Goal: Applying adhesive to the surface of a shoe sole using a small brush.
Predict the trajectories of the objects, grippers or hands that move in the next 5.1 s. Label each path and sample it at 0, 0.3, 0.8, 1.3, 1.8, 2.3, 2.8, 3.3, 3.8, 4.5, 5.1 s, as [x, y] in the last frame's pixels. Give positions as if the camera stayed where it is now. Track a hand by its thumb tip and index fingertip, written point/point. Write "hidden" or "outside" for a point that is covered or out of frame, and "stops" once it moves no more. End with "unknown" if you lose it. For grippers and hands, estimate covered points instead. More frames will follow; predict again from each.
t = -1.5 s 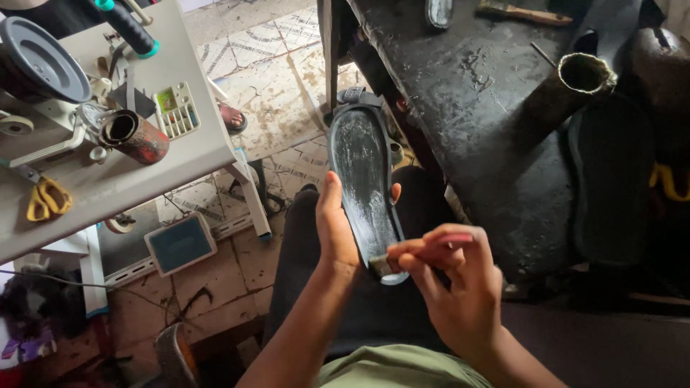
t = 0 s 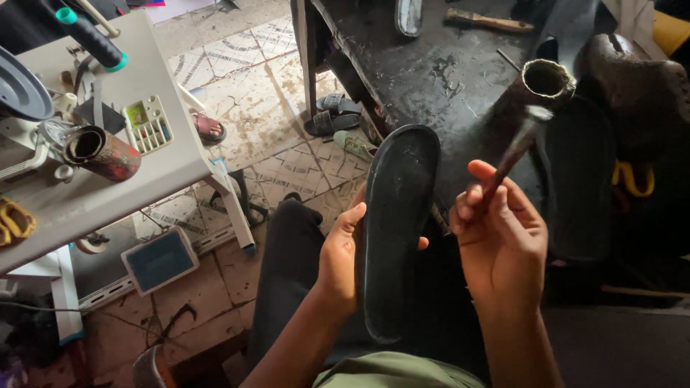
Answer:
black shoe sole: [395, 230] [398, 230] [408, 239] [407, 245] [405, 245] [394, 239] [389, 233] [378, 220] [373, 105] [420, 70] [420, 70]
red-handled glue brush: [509, 160] [540, 130] [477, 102] [485, 96] [504, 91] [637, 108] [557, 135] [561, 142] [644, 194] outside [648, 40]
open cylindrical glue can: [530, 99] [530, 99] [530, 99] [530, 99] [530, 99] [530, 99] [530, 99] [530, 99] [530, 99] [530, 99] [540, 88]
left hand: [362, 205]/[388, 174] [359, 200]/[403, 196] [374, 207]/[396, 184] [371, 204]/[406, 185] [367, 202]/[408, 189] [355, 198]/[405, 200] [346, 194]/[399, 198] [335, 187]/[384, 183] [334, 75]/[349, 72] [410, 17]/[401, 38] [559, 116]/[518, 39]
right hand: [500, 190]/[479, 175] [531, 160]/[500, 160] [411, 138]/[456, 116] [425, 150]/[463, 107] [467, 133]/[484, 112] [580, 138]/[583, 131] [524, 153]/[522, 155] [563, 165]/[554, 155] outside outside [673, 24]/[661, 22]

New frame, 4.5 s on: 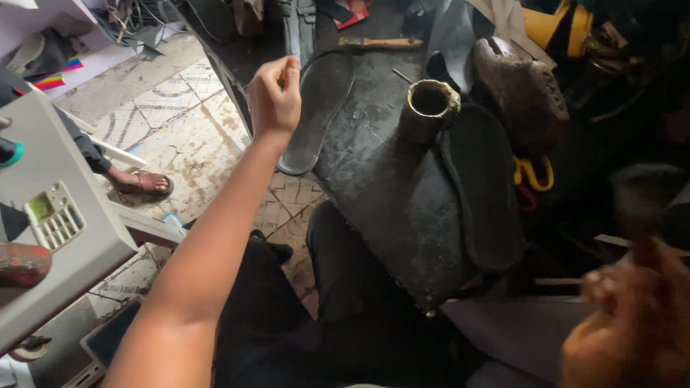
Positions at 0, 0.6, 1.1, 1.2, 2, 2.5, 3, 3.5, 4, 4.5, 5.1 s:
black shoe sole: [484, 185] [484, 185] [484, 185] [484, 185] [484, 185] [484, 185] [484, 185] [484, 185] [501, 221] [403, 311] outside
red-handled glue brush: [644, 232] [491, 73] [441, 87] [441, 89] [463, 104] [486, 132] [512, 162] [540, 195] [516, 216] [439, 314] [426, 262]
open cylindrical glue can: [426, 114] [430, 111] [422, 109] [422, 110] [429, 106] [422, 109] [411, 116] stops
left hand: [295, 60]/[295, 79] [455, 136]/[395, 71] [446, 125]/[394, 71] [446, 126]/[394, 70] [443, 123]/[398, 73] [447, 128]/[391, 70] [457, 164]/[409, 124] [424, 176]/[427, 177] [476, 184]/[473, 176] [355, 227]/[415, 240] [272, 278]/[346, 276]
right hand: [653, 300]/[639, 287] [505, 58]/[500, 53] [424, 82]/[435, 84] [421, 86]/[433, 86] [492, 85]/[490, 98] unknown

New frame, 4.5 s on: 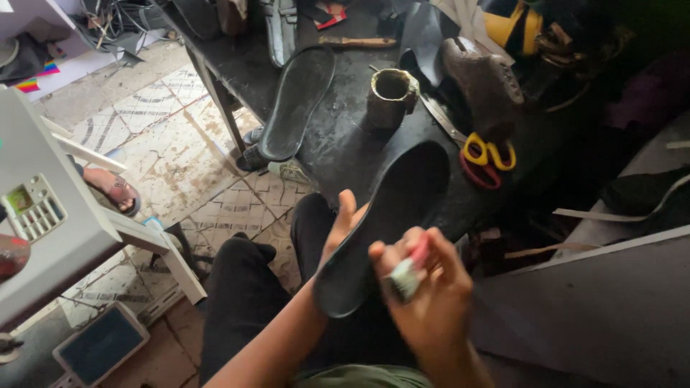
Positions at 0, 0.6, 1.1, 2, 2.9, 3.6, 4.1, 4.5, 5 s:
black shoe sole: [379, 226] [264, 298] [242, 322] [242, 328] [243, 327] [230, 318] [253, 308] [241, 297] [243, 301]
red-handled glue brush: [415, 262] [402, 208] [331, 247] [336, 227] [326, 227] [305, 281] [329, 224] [309, 269] [403, 178]
left hand: [342, 195]/[396, 206] [265, 239]/[333, 233] [249, 242]/[310, 241] [270, 242]/[314, 221] [272, 242]/[316, 226] [262, 236]/[315, 236] [269, 236]/[305, 234] [246, 237]/[292, 225] [229, 249]/[286, 230]
right hand: [439, 229]/[416, 247] [417, 205]/[410, 207] [325, 247]/[332, 239] [318, 242]/[323, 237] [312, 242]/[316, 239] [290, 299]/[295, 295] [322, 230]/[323, 228] [309, 277]/[300, 279] [413, 185]/[417, 176]

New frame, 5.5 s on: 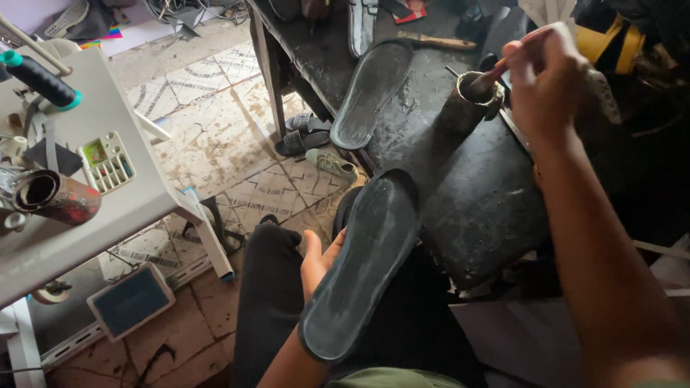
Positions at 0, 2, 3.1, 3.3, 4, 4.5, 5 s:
black shoe sole: [361, 265] [373, 227] [373, 219] [372, 217] [373, 220] [372, 226] [371, 227]
red-handled glue brush: [512, 59] hidden [380, 277] [377, 249] [364, 260] [364, 298] [382, 294]
left hand: [304, 231]/[358, 224] [335, 219]/[378, 198] [317, 213]/[372, 191] [322, 211]/[371, 190] [334, 223]/[373, 197] [350, 235]/[367, 201] [337, 224]/[366, 205]
right hand: [518, 43]/[524, 47] [650, 52]/[645, 52] [368, 273]/[372, 269] [369, 247]/[376, 247] [349, 259]/[360, 250] [346, 301]/[348, 283] [364, 308]/[371, 305]

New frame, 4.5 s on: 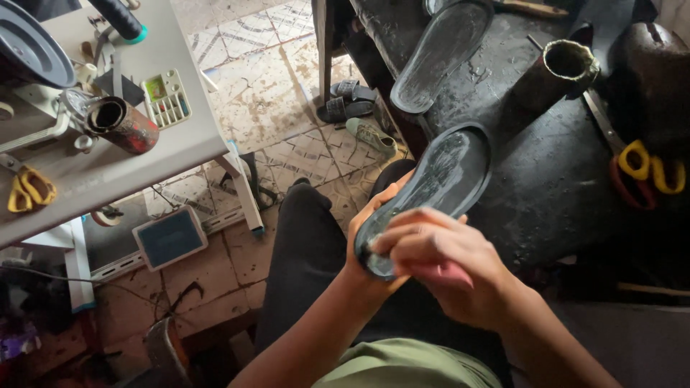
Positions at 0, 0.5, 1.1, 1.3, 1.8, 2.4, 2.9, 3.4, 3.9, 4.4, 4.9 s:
black shoe sole: [426, 197] [421, 200] [420, 197] [419, 200] [409, 191] [414, 192] [412, 196] [416, 199] stops
red-handled glue brush: [420, 266] [433, 267] [456, 225] [460, 217] [436, 234] [450, 208] [445, 209] [440, 221] [470, 176] [472, 192] [591, 114]
left hand: [403, 204]/[422, 171] [387, 192]/[419, 176] [386, 199]/[408, 181] [381, 193]/[408, 178] [374, 189]/[405, 161] [375, 193]/[410, 169] [377, 196]/[406, 168] [380, 197]/[410, 169] [390, 200]/[418, 176] [382, 194]/[408, 161] [378, 198]/[409, 168]
right hand: [399, 267]/[405, 249] [412, 278]/[421, 277] [440, 239]/[441, 243] [441, 231]/[448, 236] [412, 230]/[435, 216] [425, 210]/[445, 212] [418, 208]/[441, 210] [417, 215]/[438, 209] [438, 180]/[457, 182] [439, 192]/[461, 195] [551, 113]/[586, 101]

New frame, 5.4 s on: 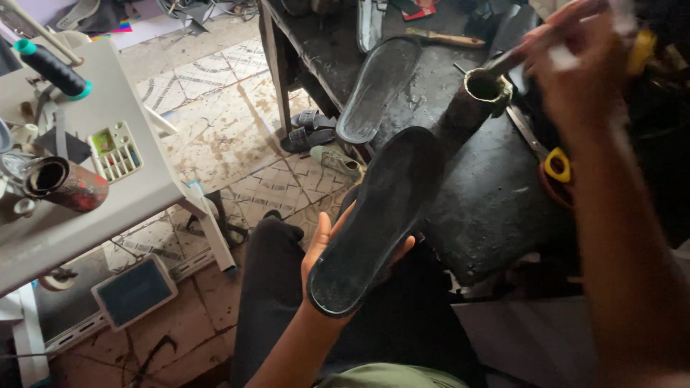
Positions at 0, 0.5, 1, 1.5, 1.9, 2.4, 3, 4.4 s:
black shoe sole: [376, 221] [378, 218] [369, 220] [368, 228] [373, 237] [371, 253] [347, 247] [355, 239]
red-handled glue brush: [539, 41] [510, 64] [530, 61] [509, 90] [480, 129] [413, 242] [377, 255] [368, 246]
left hand: [320, 216]/[371, 194] [320, 214]/[373, 192] [330, 239]/[361, 224] [325, 217]/[370, 212] [349, 214]/[390, 206] [293, 219]/[368, 206] [281, 211]/[352, 188] [317, 208]/[377, 207]
right hand: [530, 38]/[544, 29] [491, 70]/[511, 64] [530, 48]/[538, 44] [511, 42]/[515, 45] [446, 143]/[451, 141] [394, 247]/[410, 241] [370, 265]/[372, 260] [368, 252]/[371, 256]

